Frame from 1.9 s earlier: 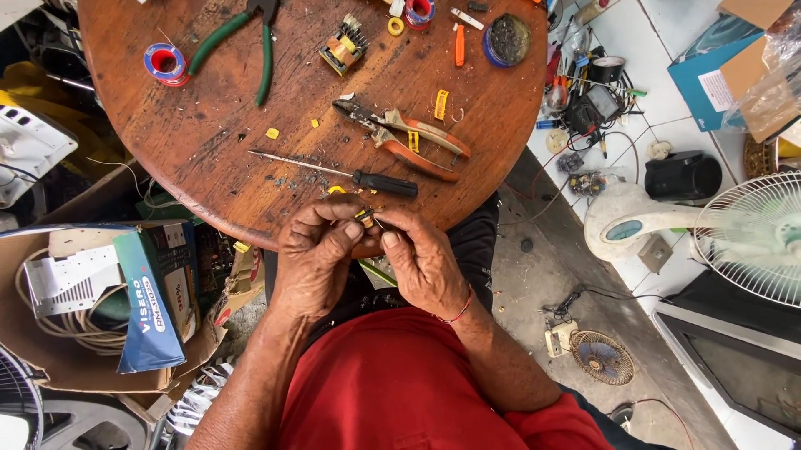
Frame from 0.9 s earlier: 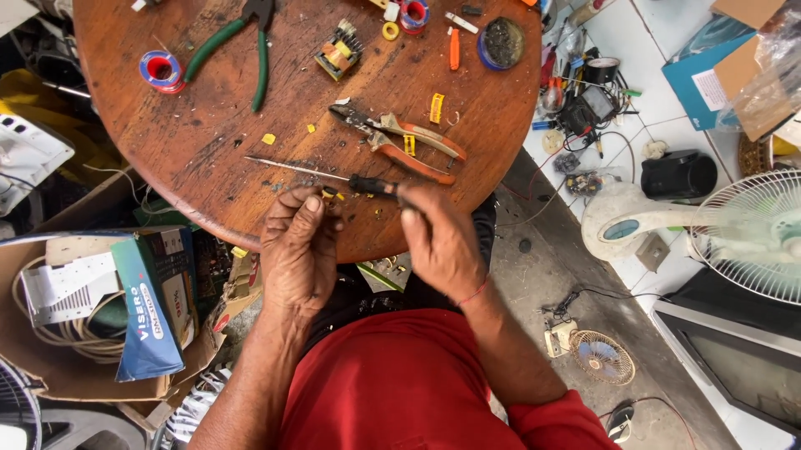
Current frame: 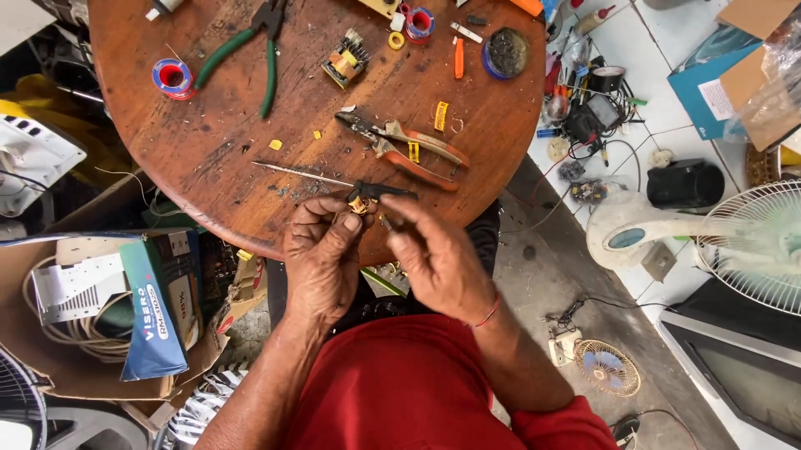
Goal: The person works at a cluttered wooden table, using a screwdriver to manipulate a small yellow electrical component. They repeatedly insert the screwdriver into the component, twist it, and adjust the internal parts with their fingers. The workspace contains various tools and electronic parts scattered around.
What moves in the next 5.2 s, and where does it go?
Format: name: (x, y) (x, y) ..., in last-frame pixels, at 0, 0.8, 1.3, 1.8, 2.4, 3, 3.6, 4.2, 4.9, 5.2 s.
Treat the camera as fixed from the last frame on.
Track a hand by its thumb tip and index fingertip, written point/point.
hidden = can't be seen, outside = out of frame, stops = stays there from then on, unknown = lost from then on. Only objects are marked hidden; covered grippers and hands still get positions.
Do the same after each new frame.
small yellow transformer component: (359, 204) (361, 227) (357, 229) (354, 211) (351, 215) (351, 217) (353, 216) (358, 222) stops
thin metal pick tool: (386, 222) (373, 242) (376, 244) (374, 228) (366, 213) (364, 216) (371, 218) hidden hidden hidden
left hand: (353, 217)/(342, 205) (366, 241)/(350, 213) (361, 246)/(349, 216) (350, 224)/(344, 211) (339, 220)/(336, 202) (355, 226)/(344, 209) (343, 229)/(338, 194) (351, 233)/(354, 190) (354, 230)/(358, 206) (355, 232)/(360, 212)
right hand: (398, 228)/(381, 191) (376, 248)/(366, 211) (396, 259)/(375, 241) (389, 243)/(376, 221) (365, 222)/(364, 214) (367, 227)/(365, 223) (377, 225)/(371, 216) (375, 231)/(380, 228) (379, 236)/(385, 233) (380, 239)/(382, 233)

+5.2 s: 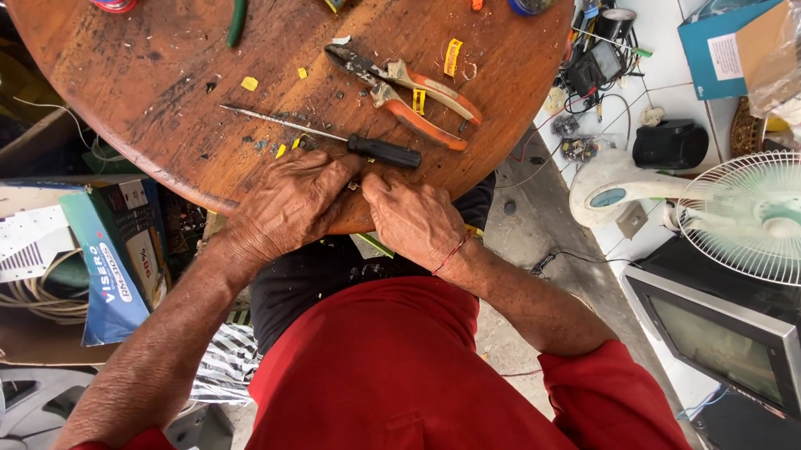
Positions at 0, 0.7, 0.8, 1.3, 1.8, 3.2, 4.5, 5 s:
small yellow transformer component: (353, 185) (352, 187) (353, 186) (389, 192) (403, 226) (396, 242) (378, 214) (359, 198)
thin metal pick tool: hidden hidden hidden (423, 201) (421, 247) hidden (416, 223) (506, 82)
left hand: (347, 195)/(353, 171) (342, 192)/(356, 171) (345, 187)/(354, 167) (379, 202)/(371, 143) (383, 231)/(374, 180) (385, 246)/(367, 195) (373, 220)/(365, 195) (354, 208)/(349, 189)
right hand: (374, 202)/(376, 195) (380, 207)/(373, 197) (382, 205)/(377, 194) (440, 216)/(423, 184) (428, 255)/(418, 214) (410, 262)/(407, 229) (421, 230)/(404, 196) (503, 95)/(492, 76)

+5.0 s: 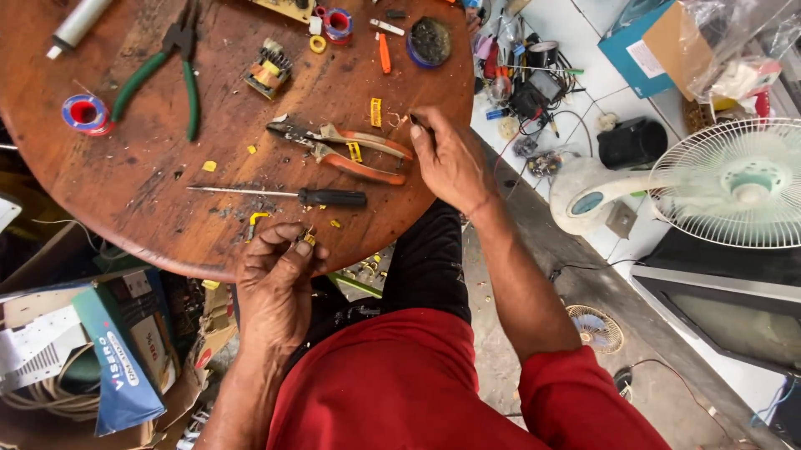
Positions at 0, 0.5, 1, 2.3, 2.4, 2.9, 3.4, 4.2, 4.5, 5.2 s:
small yellow transformer component: (309, 239) (312, 233) (311, 233) (308, 258) (310, 258) (316, 264) stops
thin metal pick tool: (414, 120) (428, 117) (337, 252) (322, 269) (324, 270) (329, 272) (327, 276) (329, 272) (324, 273) (334, 269)
left hand: (306, 248)/(299, 233) (300, 241)/(302, 226) (308, 240)/(304, 221) (318, 262)/(297, 258) (316, 263)/(299, 258) (326, 278)/(317, 279) (319, 269)/(301, 269) (312, 271)/(295, 272) (321, 271)/(303, 275) (323, 273)/(301, 273)
right hand: (413, 130)/(404, 118) (423, 127)/(417, 105) (342, 261)/(323, 220) (328, 276)/(309, 246) (330, 277)/(311, 246) (337, 282)/(319, 256) (342, 279)/(318, 252) (345, 277)/(324, 258) (333, 278)/(316, 256) (343, 270)/(324, 256)

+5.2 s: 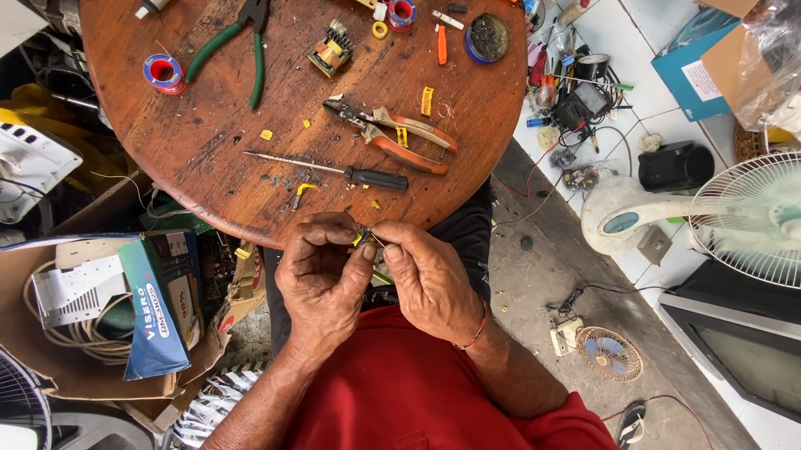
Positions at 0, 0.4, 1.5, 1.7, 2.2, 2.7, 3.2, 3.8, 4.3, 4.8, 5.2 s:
small yellow transformer component: (363, 238) (362, 239) (360, 211) (360, 212) (367, 214) (366, 212) (343, 203) (345, 204) (341, 203) stops
thin metal pick tool: (379, 241) (387, 234) (386, 216) (386, 212) (384, 207) (382, 202) (358, 206) hidden hidden (356, 208) (358, 206)
left hand: (368, 244)/(348, 241) (360, 247)/(344, 237) (350, 213)/(353, 198) (369, 212)/(358, 189) (359, 216)/(363, 206) (364, 223)/(360, 212) (335, 213)/(339, 178) (336, 218)/(343, 184) (336, 222)/(353, 197) (334, 213)/(333, 174) (331, 215)/(337, 173)
right hand: (389, 243)/(371, 228) (401, 237)/(374, 223) (385, 189)/(376, 163) (370, 210)/(366, 201) (382, 207)/(380, 217) (371, 205)/(373, 207) (370, 217)/(371, 214) (361, 217)/(366, 215) (366, 224)/(365, 216) (375, 218)/(373, 220) (354, 210)/(359, 210)

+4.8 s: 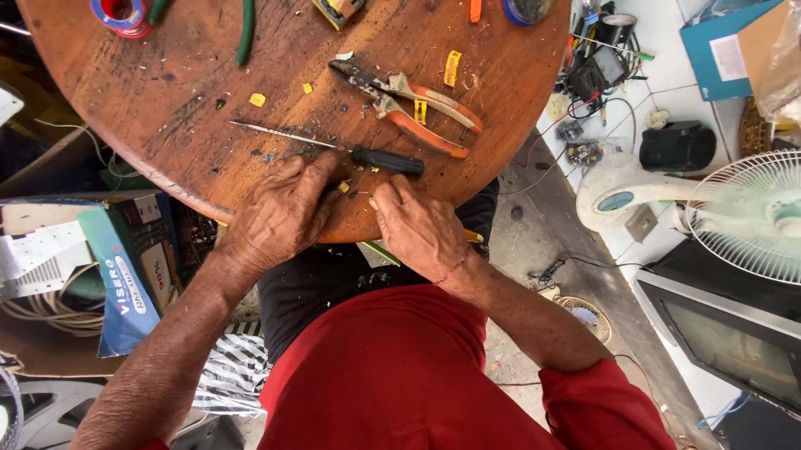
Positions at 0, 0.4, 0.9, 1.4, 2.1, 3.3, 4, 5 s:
small yellow transformer component: (343, 188) (342, 187) (338, 182) (335, 177) (404, 241) (395, 237) (395, 223) (386, 215)
thin metal pick tool: (364, 193) (367, 191) (371, 190) (375, 188) (413, 265) (410, 238) (414, 222) (396, 219)
left hand: (340, 198)/(341, 154) (336, 201)/(345, 153) (341, 201)/(353, 171) (332, 205)/(341, 166) (390, 250)/(355, 198) (383, 251)/(363, 224) (384, 227)/(388, 212) (376, 205)/(366, 194)
right hand: (385, 206)/(382, 207) (363, 196)/(367, 196) (368, 207)/(368, 201) (389, 202)/(387, 194) (419, 275)/(408, 223) (424, 253)/(400, 228) (425, 239)/(394, 221) (408, 231)/(390, 198)

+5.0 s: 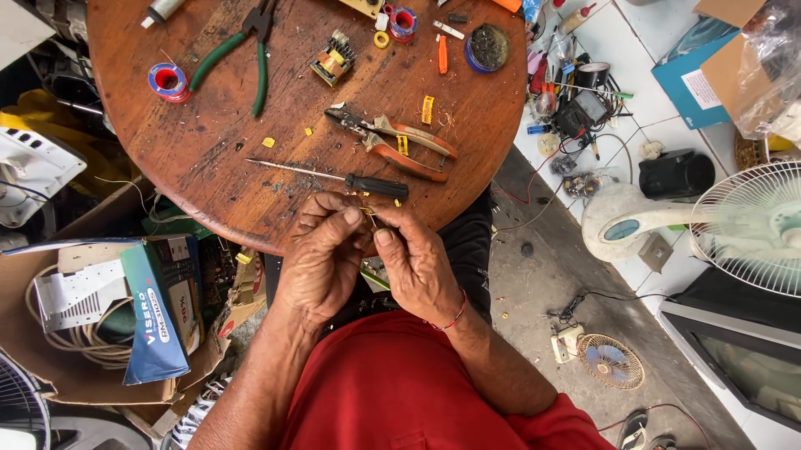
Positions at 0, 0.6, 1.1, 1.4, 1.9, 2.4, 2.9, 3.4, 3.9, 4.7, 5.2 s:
small yellow transformer component: (365, 220) (359, 215) (358, 215) (360, 219) (364, 220) (365, 217) (353, 212) (342, 208) (337, 205) (330, 202) (313, 191)
thin metal pick tool: (373, 221) (381, 219) (374, 216) (391, 217) (398, 211) (404, 207) (403, 206) (403, 199) (396, 199) (465, 173) (492, 113)
strip of yellow tape: hidden (369, 211) (364, 205) (368, 214) (374, 211) (380, 210) (379, 202) (368, 188) (371, 190) (359, 186) (359, 186)
left hand: (357, 212)/(350, 205) (368, 221)/(352, 213) (348, 211)/(352, 201) (352, 212)/(354, 206) (382, 219)/(361, 207) (360, 218)/(378, 204) (346, 204)/(367, 193) (369, 197)/(367, 191) (371, 197)/(371, 199) (353, 192)/(352, 195) (321, 192)/(330, 170)
right hand: (382, 230)/(368, 205) (387, 228)/(371, 204) (377, 220)/(366, 193) (367, 219)/(361, 200) (387, 216)/(383, 217) (391, 208)/(382, 219) (401, 194)/(395, 202) (378, 190)/(373, 180) (384, 189)/(377, 182) (443, 159)/(442, 162) (481, 112)/(482, 113)

